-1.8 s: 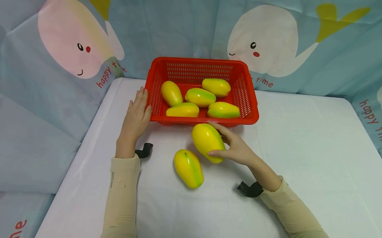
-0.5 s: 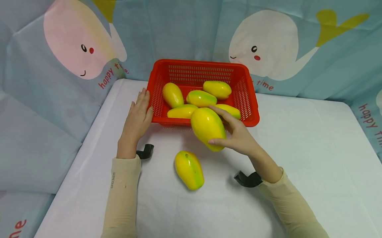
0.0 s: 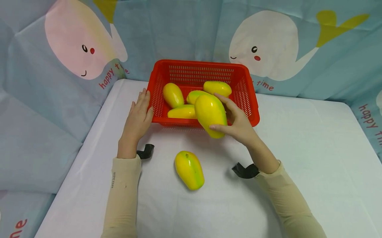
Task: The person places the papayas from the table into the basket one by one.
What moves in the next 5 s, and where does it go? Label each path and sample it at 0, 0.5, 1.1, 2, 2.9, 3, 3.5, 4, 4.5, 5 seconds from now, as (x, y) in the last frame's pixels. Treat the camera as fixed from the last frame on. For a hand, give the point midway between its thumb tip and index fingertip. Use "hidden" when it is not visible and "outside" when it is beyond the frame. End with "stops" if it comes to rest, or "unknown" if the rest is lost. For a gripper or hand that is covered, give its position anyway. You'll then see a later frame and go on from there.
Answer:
yellow-green papaya: (211, 116) (208, 106) (207, 100) (205, 104) stops
right hand: (208, 110) (207, 99) (204, 94) (204, 97) (215, 97) (216, 99) (218, 109) (214, 126) (202, 144) (193, 158)

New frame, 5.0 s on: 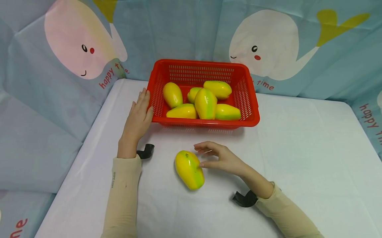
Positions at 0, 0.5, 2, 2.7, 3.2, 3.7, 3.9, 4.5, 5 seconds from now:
yellow-green papaya: (189, 170) (189, 170) (189, 169) (196, 157) (203, 148) (212, 139) (215, 136) (227, 117) (229, 103)
right hand: (193, 157) (187, 164) (186, 170) (192, 157) (199, 148) (209, 137) (213, 133) (226, 115) (228, 100)

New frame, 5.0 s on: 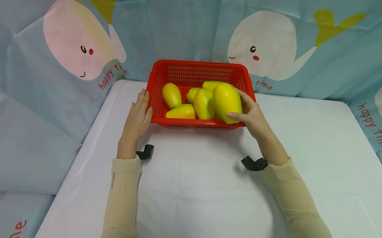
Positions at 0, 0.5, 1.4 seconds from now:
yellow-green papaya: (227, 103) (226, 97) (226, 91)
right hand: (226, 100) (225, 93) (225, 86)

